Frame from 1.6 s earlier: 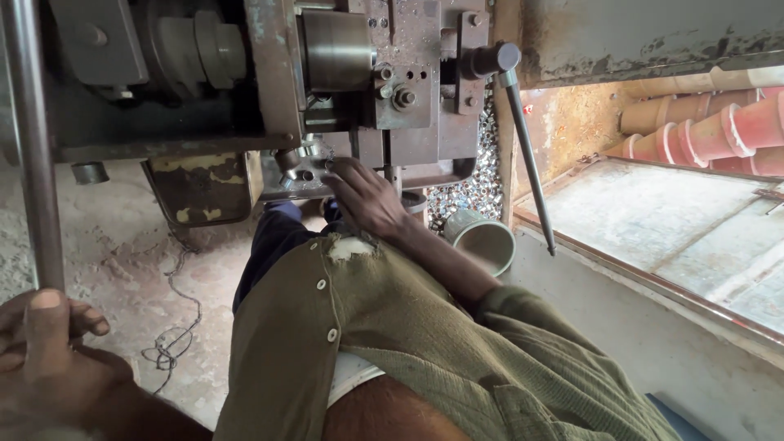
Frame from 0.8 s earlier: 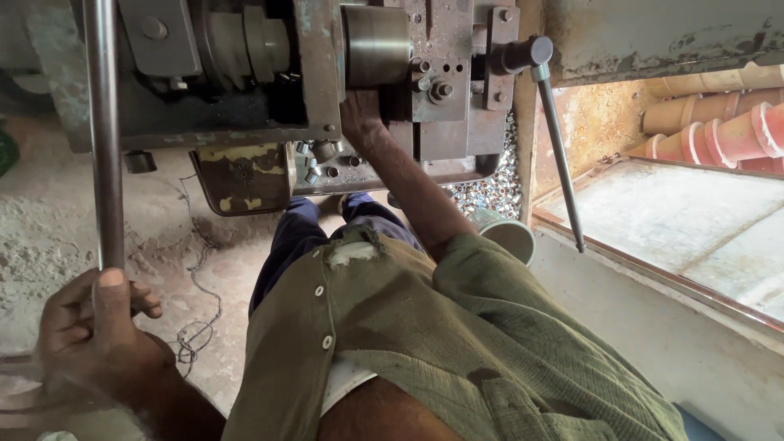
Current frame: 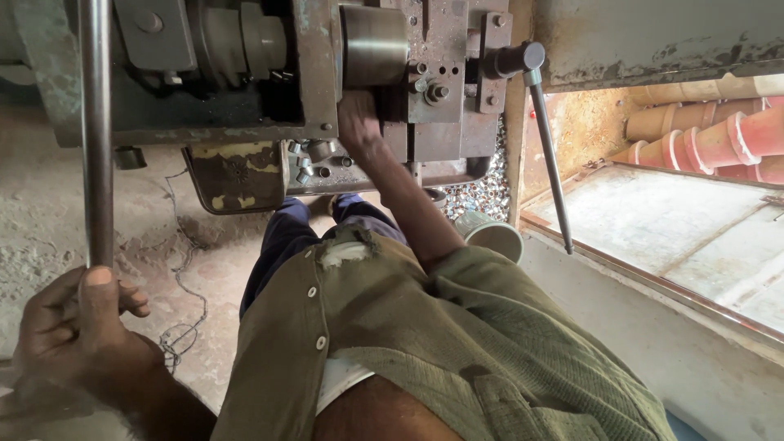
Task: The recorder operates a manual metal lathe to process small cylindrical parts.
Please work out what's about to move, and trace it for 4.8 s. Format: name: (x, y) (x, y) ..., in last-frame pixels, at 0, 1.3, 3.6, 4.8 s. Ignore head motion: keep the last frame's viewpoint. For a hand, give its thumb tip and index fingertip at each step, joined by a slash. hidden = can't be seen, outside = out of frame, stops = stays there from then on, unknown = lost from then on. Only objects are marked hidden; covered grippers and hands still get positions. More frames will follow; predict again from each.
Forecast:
long steel lever with knob and red cloth: (97, 129) (55, 157) (104, 141) (111, 130)
dark feed lever with cylindrical hub: (550, 159) (534, 142) (547, 169) (545, 168)
left hand: (98, 275)/(99, 278) (71, 304)/(89, 291) (100, 245)/(103, 241) (193, 307)/(181, 330)
right hand: (341, 111)/(340, 90) (498, 113)/(514, 121) (500, 108)/(518, 125) (505, 108)/(522, 132)

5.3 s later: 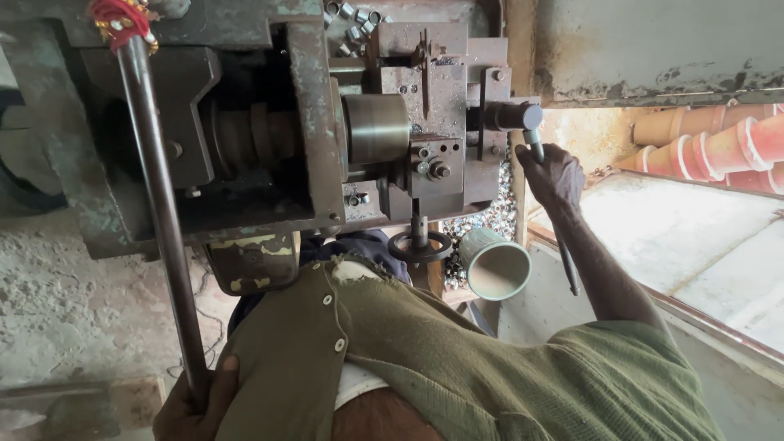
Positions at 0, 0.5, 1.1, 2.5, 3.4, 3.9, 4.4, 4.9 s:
long steel lever with knob and red cloth: (162, 208) (145, 212) (139, 225) (154, 223) stops
left hand: (230, 366)/(230, 381) (218, 374)/(217, 385) (217, 382)/(217, 399) (223, 376)/(224, 400) stops

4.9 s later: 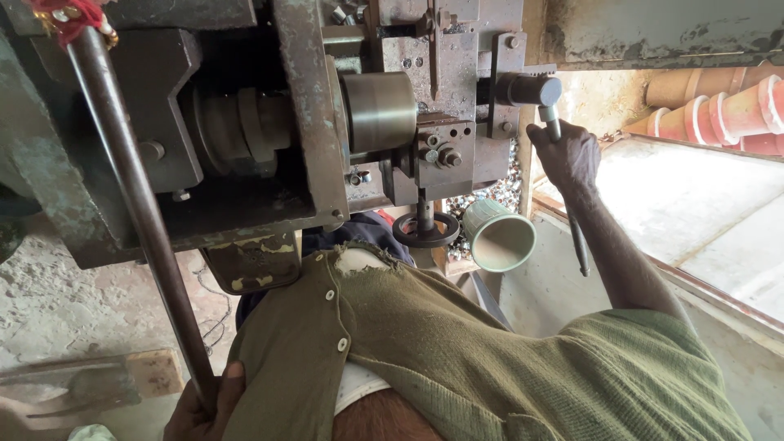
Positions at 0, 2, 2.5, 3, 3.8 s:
long steel lever with knob and red cloth: (147, 214) hidden hidden (127, 196) (137, 197)
right hand: (531, 130)/(546, 146) (531, 130)/(543, 138) (529, 127)/(539, 139) (521, 126)/(533, 135) (509, 123)/(522, 134)

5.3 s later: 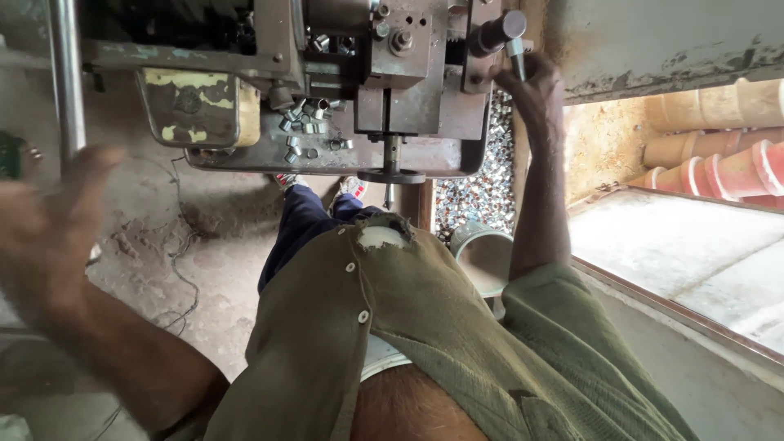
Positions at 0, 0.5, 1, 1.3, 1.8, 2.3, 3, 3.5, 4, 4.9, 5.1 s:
long steel lever with knob and red cloth: (69, 86) (63, 101) (63, 101) (89, 107) (90, 108) (91, 106) (97, 107) (97, 108) (98, 111) stops
right hand: (496, 75)/(512, 72) (552, 48)/(580, 14) (542, 45)/(567, 17) (536, 46)/(562, 25) (502, 73)/(510, 82) (506, 77)/(513, 84) (504, 76)/(509, 85) (503, 80)/(509, 87) (503, 80)/(510, 85) stops

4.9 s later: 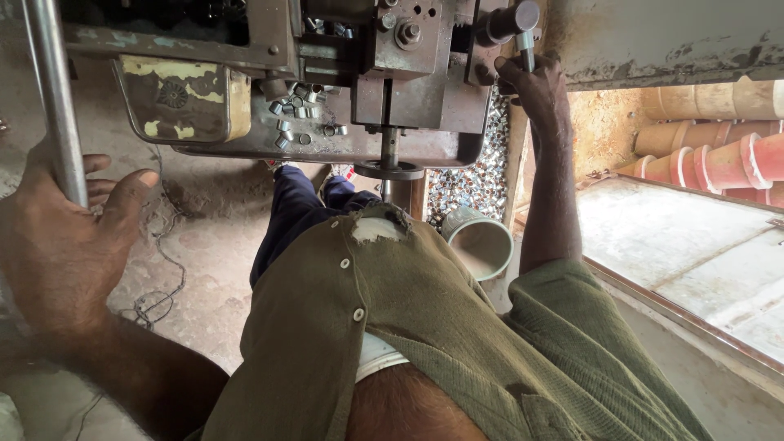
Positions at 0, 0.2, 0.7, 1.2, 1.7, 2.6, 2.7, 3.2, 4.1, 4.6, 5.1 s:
long steel lever with knob and red cloth: (56, 86) (57, 85) (54, 79) (58, 78) (49, 59) (38, 34) (35, 66) (58, 262) (152, 208) (204, 133) (208, 92)
dark feed lever with cylindrical hub: (537, 113) (537, 113) (536, 111) (537, 111) (536, 118) (540, 127) (540, 119) (547, 115) (573, 98) (571, 113) (572, 122)
left hand: (158, 178)/(79, 153) (157, 181)/(88, 164) (154, 175)/(78, 148) (156, 172)/(80, 146) (113, 173)/(80, 153) (113, 183)/(65, 137) (109, 206)/(77, 184) (104, 314)/(94, 306) (235, 375)/(236, 363) (249, 293)/(246, 278) (226, 250)/(222, 220)
right hand: (501, 65)/(507, 69) (502, 63)/(508, 67) (502, 62)/(509, 66) (502, 61)/(516, 62) (510, 56)/(519, 71) (510, 53)/(520, 76) (511, 43)/(513, 65) (511, 51)/(519, 76) (533, 36)/(539, 58) (535, 48)/(539, 69) (533, 50)/(543, 69)

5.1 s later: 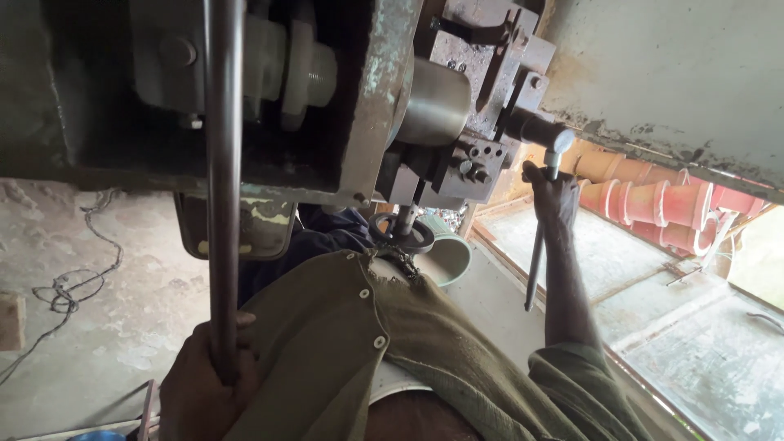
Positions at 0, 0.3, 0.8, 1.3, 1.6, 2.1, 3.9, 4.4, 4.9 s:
long steel lever with knob and red cloth: (224, 165) (205, 170) (224, 198) (171, 207) (205, 219) (188, 221) (102, 204) (340, 202) (165, 240)
dark feed lever with cylindrical hub: (540, 233) (535, 231) (536, 227) (534, 219) (533, 218) (535, 217) stops
left hand: (245, 354)/(241, 321) (210, 341)/(213, 322) (232, 324)/(232, 288) (193, 316)/(196, 280) (230, 317)/(233, 281) (220, 313)/(225, 291) (151, 313)/(141, 297) (369, 309)/(342, 270) (191, 310)/(165, 288)
right hand: (526, 165)/(528, 174) (524, 165)/(528, 174) (527, 160)/(531, 169) (525, 157)/(526, 166) (524, 158)/(524, 164) (525, 155)/(526, 162) (529, 155)/(532, 159) stops

